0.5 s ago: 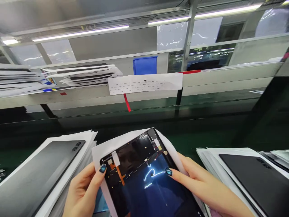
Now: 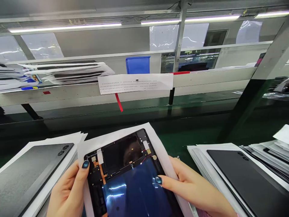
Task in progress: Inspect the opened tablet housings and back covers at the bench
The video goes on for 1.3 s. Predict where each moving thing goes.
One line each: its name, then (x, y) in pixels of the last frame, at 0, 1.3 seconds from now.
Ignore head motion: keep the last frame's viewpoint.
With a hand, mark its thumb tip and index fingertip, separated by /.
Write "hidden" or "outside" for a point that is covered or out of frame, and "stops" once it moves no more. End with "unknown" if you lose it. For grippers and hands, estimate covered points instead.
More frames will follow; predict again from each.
opened black tablet housing on white sheet: (133, 190) (159, 203)
left hand: (90, 162)/(94, 158) outside
right hand: (155, 176)/(142, 160) (170, 187)/(167, 183)

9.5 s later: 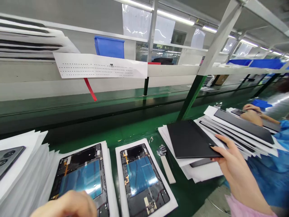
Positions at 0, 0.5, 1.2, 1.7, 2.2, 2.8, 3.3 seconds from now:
black tablet back housing with white sheet: (192, 140) (107, 148) (133, 142) (107, 162) (119, 159) (114, 162) (111, 159)
right hand: (210, 143)/(211, 135) (180, 136)/(180, 135) (159, 125)/(163, 126) (131, 139)/(129, 135) (128, 133)/(130, 141) (129, 126)/(122, 134) (128, 130)/(124, 126)

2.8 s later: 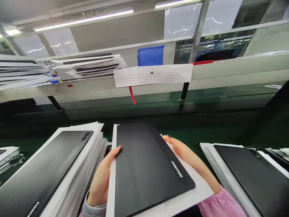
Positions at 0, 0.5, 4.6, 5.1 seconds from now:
black tablet back housing with white sheet: (147, 166) (144, 161) (149, 176) (137, 171)
left hand: (125, 147)/(126, 149) (121, 146)/(131, 143) unknown
right hand: (164, 134)/(156, 140) (162, 137)/(158, 132) (199, 191)/(189, 193) (171, 142)/(169, 131)

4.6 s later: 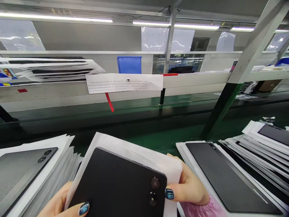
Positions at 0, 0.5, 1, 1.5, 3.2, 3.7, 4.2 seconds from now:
black tablet back housing with white sheet: (120, 193) (110, 189) (117, 171) (107, 165) (99, 176) (108, 183) (113, 179)
right hand: (165, 196)/(160, 199) (146, 148)/(146, 137) (151, 162)/(145, 151) (130, 157)/(125, 144) outside/(117, 209) (133, 159)/(138, 163) (135, 161)/(132, 139)

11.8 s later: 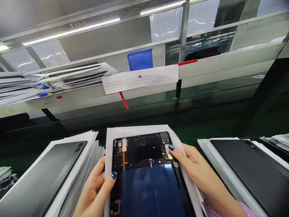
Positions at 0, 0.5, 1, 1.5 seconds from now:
black tablet back housing with white sheet: (147, 184) (169, 196) (181, 201) (177, 200)
left hand: (113, 167)/(106, 155) (140, 163)/(136, 150) (154, 198)/(153, 174) outside/(149, 200)
right hand: (166, 143)/(169, 161) (200, 201)/(184, 183) (201, 208)/(191, 200) (196, 202)/(189, 196)

